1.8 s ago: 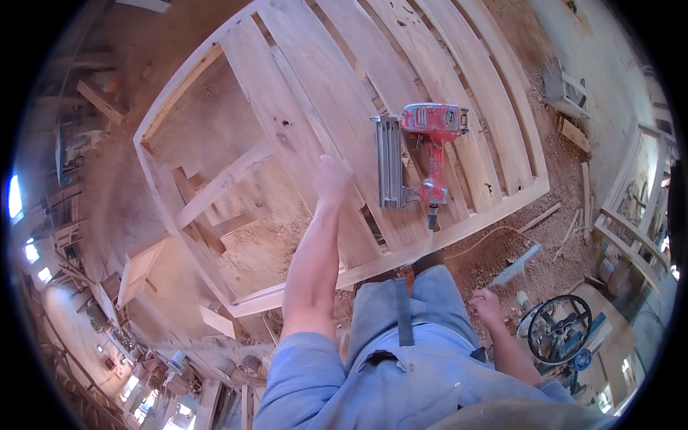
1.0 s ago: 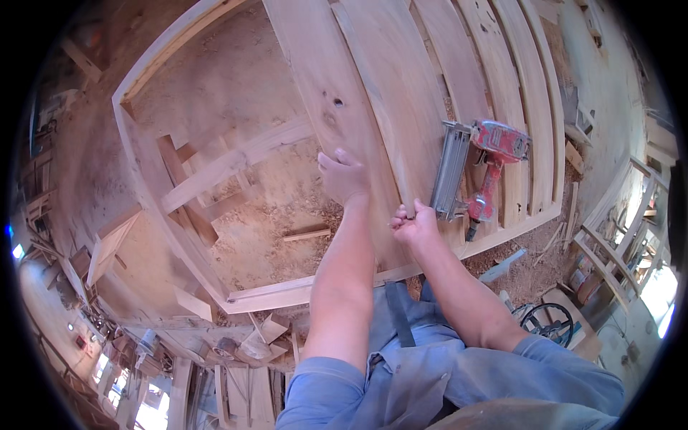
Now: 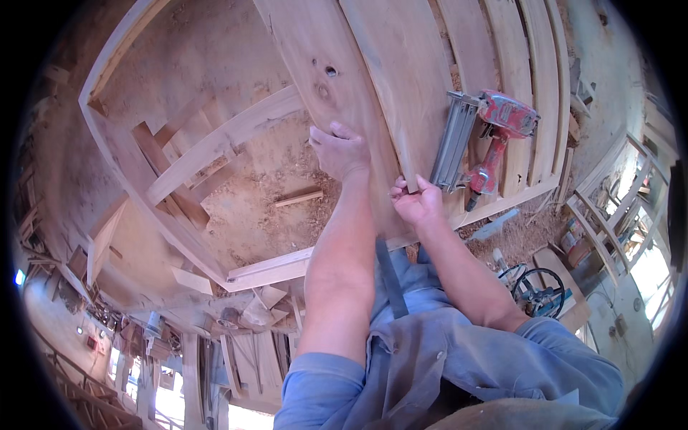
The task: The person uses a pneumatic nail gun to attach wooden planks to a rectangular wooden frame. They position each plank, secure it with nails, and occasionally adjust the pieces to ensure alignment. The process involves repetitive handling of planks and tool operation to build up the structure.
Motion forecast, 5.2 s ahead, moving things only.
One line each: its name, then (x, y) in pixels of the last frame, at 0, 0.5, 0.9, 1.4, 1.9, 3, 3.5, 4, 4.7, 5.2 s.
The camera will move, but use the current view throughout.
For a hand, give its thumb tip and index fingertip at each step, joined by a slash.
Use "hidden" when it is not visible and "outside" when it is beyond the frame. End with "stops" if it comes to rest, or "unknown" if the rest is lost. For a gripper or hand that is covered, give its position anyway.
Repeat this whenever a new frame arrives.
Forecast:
thin wooden spacer strip: (386, 94) (396, 109) (392, 104) (392, 90) (383, 70) (383, 74) (397, 98) (421, 160) (418, 169) (403, 140)
wide plank with a dark knot: (331, 86) (328, 84) (327, 85) (330, 77) (328, 75) (330, 73) (328, 77) (329, 77) (333, 74) (325, 70)
left hand: (336, 124)/(312, 129) (336, 122)/(313, 128) (334, 123)/(314, 128) (336, 120)/(315, 125) (340, 123)/(318, 127) (338, 125)/(317, 129) (339, 121)/(318, 125) (337, 121)/(318, 124) (337, 118)/(316, 121) (326, 113)/(304, 116)
right hand: (417, 174)/(407, 174) (438, 172)/(424, 176) (396, 159)/(392, 147) (405, 171)/(404, 163) (399, 158)/(411, 131) (406, 176)/(407, 167) (390, 130)/(393, 135) (437, 229)/(433, 223) (426, 243)/(425, 228) (411, 224)/(415, 203)

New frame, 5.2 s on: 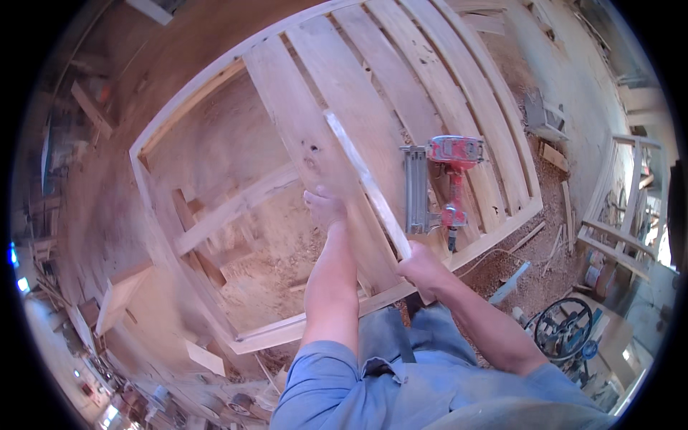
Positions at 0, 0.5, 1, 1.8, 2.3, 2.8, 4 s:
thin wooden spacer strip: (372, 191) (370, 193) (368, 192) (385, 203) (384, 200) (352, 178) (285, 167)
left hand: (319, 187)/(305, 192) (319, 188)/(315, 195) (320, 187)/(311, 193) (347, 249)/(355, 249) (425, 231)/(409, 225) (373, 207)/(366, 197) (311, 215)/(311, 213)
right hand: (395, 267)/(399, 251) (393, 260)/(402, 241) (395, 260)/(398, 240) (405, 263)/(403, 259) (409, 276)/(407, 268) (377, 277)/(386, 253) (444, 328)/(443, 316)

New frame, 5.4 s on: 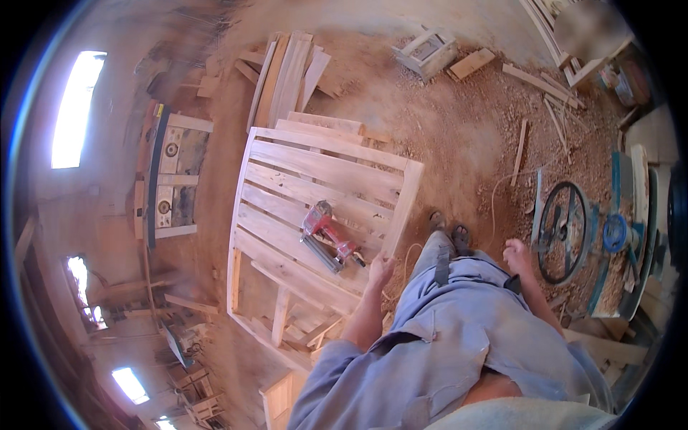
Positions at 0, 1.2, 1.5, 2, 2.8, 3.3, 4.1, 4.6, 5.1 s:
bundle of wooden planks: (270, 81) (270, 81) (270, 81) (270, 81) (270, 81) (270, 81) (282, 76) (274, 71) (262, 92)
left hand: (392, 260)/(387, 257) (398, 192)/(397, 202) (434, 164)/(438, 172) (364, 96)/(361, 110) (385, 123)/(390, 133) (346, 103)/(347, 103) (310, 40)/(314, 51) (305, 41)/(310, 51) (267, 75)/(270, 73)
right hand: (506, 252)/(505, 245) (481, 72)/(486, 74) (410, 21)/(408, 22) (478, 36)/(482, 40) (373, 14)/(371, 17) (329, 24)/(331, 25) (296, 47)/(298, 37) (288, 45)/(288, 37) (261, 67)/(255, 56)

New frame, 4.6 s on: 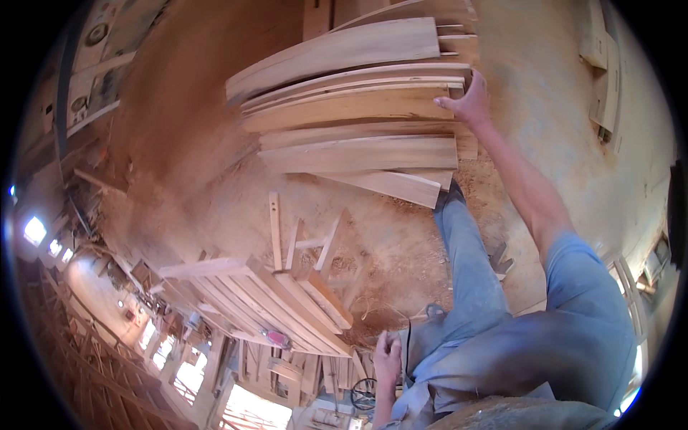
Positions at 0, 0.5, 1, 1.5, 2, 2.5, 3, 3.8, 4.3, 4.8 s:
bundle of wooden planks: (349, 100) (286, 165) (238, 207) (182, 226) (146, 229) (122, 264) (151, 285) (177, 273) (172, 280) (173, 282)
pale brown wooden plank: hidden hidden hidden hidden hidden hidden hidden (148, 298) (136, 309) (152, 304)
left hand: (396, 341)/(386, 332) (316, 217)/(327, 204) (248, 245)/(257, 229) (178, 237)/(180, 223) (131, 249)/(134, 237) (107, 278)/(115, 274) (132, 283)/(142, 284) (155, 261)/(165, 261) (149, 269)/(154, 266) (145, 273)/(146, 270)
right hand: (438, 98)/(468, 68) (320, 221)/(336, 173) (221, 241)/(246, 208) (164, 227)/(171, 217) (131, 220)/(138, 201) (105, 266)/(111, 257) (130, 279)/(137, 274) (154, 250)/(156, 248) (124, 255)/(124, 257) (115, 254)/(114, 252)

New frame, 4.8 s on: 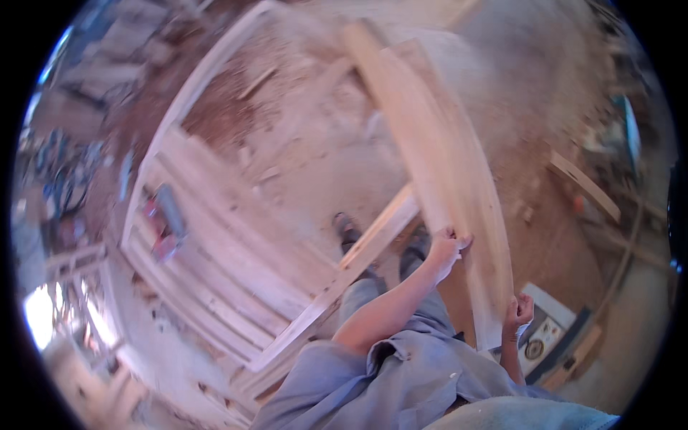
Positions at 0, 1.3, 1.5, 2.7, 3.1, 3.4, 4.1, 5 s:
bundle of wooden planks: (430, 150) (430, 150) (430, 150) (424, 126) (419, 119) (419, 111) stops
pale brown wooden plank: (468, 172) (250, 161) (253, 164) stops
yellowish wooden plank: hidden (406, 118) (406, 118) (417, 118) (407, 109) (396, 120) (300, 129) (300, 140)
left hand: (469, 236)/(468, 230) (274, 198)/(254, 186) (272, 198)/(252, 187) (267, 197)/(247, 188) (265, 200)/(246, 189) (268, 201)/(248, 193) (273, 200)/(254, 189) (271, 199)/(252, 187)
right hand: (515, 298)/(519, 296) (340, 203)/(350, 210) (340, 204)/(349, 210) (427, 170)/(456, 144) (417, 178)/(434, 143) (418, 181)/(423, 148) (342, 142)/(345, 147) (347, 165)/(357, 171)

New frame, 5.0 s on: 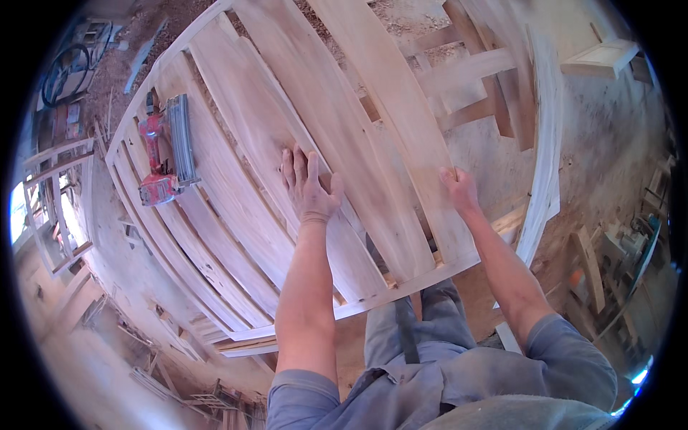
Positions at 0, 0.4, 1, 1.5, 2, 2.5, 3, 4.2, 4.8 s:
yellowish wooden plank: (409, 118) (408, 123) (428, 176) (401, 112) (402, 107) (397, 110) stops
narrow pale wooden plank: (544, 150) (544, 150) (544, 150) (544, 150) (544, 150) (544, 150) (540, 159) (446, 87) (435, 85)
right hand: (442, 170)/(445, 179) (441, 169)/(445, 178) (445, 188)/(449, 193) (443, 192)/(448, 195) (443, 194)/(449, 199) (464, 205)/(481, 191) (516, 218)/(541, 197) (455, 99)/(456, 92) (445, 99)/(449, 106)

